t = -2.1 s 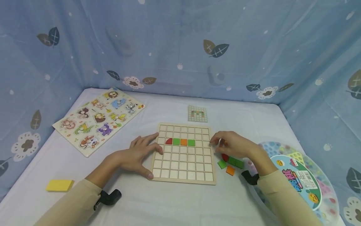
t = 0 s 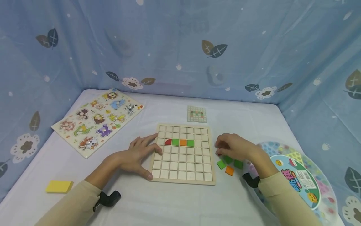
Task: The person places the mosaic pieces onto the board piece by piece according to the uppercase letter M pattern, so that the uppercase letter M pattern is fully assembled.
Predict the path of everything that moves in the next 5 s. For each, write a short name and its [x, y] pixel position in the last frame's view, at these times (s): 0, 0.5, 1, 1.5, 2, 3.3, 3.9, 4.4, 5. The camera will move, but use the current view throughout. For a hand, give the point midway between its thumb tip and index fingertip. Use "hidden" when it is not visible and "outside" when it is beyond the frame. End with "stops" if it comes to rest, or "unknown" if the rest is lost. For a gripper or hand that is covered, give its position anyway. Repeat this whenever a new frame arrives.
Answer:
red quarter-circle mosaic piece: [219, 151] [217, 149] [211, 142] [204, 139] [198, 140] stops
right hand: [219, 152] [218, 152] [213, 145] [205, 142] [199, 143] [199, 144] [201, 144] [210, 151] [219, 161]

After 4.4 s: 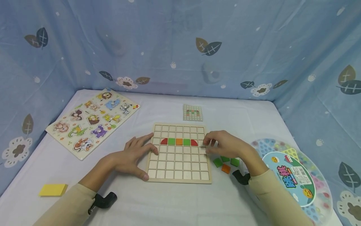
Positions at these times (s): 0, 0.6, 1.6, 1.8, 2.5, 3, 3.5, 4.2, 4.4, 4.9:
green square mosaic piece: [218, 162] [218, 162] [216, 156] [214, 154] [201, 144] [189, 140] [180, 139] [170, 139] [168, 140] [164, 144]
right hand: [206, 150] [215, 159] [217, 158] [215, 155] [202, 145] [192, 141] [182, 140] [170, 139] [167, 141] [163, 145]

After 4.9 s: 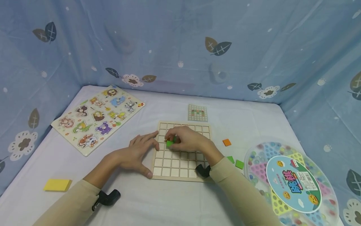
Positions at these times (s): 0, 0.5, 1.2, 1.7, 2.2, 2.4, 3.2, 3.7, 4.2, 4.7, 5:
right hand: [168, 144] [166, 146] [168, 146] [178, 143] [194, 141] [199, 140] [219, 140] [228, 139] [229, 143] [227, 144] [224, 141]

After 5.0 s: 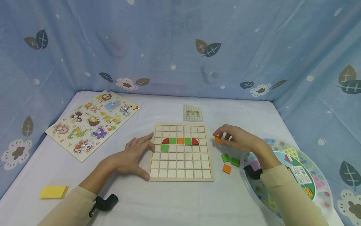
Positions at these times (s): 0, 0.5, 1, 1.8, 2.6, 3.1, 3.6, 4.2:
orange square mosaic piece: [218, 139] [213, 138] [203, 138] [185, 141] [172, 146] [165, 150] [164, 153] [163, 156]
right hand: [219, 140] [214, 139] [205, 139] [186, 142] [171, 148] [164, 152] [163, 155] [163, 156]

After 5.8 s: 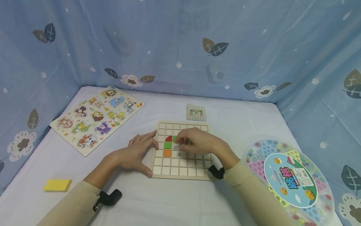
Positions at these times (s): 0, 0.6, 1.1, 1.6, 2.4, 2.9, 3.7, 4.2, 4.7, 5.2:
green square mosaic piece: [229, 158] [229, 158] [229, 158] [229, 158] [229, 158] [227, 155] [212, 142] [198, 139] [188, 139] [184, 141]
right hand: [178, 147] [201, 149] [211, 151] [220, 153] [229, 159] [227, 157] [214, 143] [199, 140] [189, 140] [184, 143]

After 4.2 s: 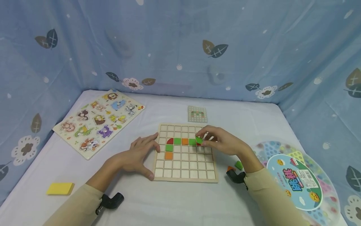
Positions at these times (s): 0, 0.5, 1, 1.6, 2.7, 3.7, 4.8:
green square mosaic piece: [199, 141] [190, 141] [185, 143] [184, 147] stops
right hand: [200, 142] [190, 142] [186, 145] [184, 148] [196, 145] [221, 155] [237, 166]

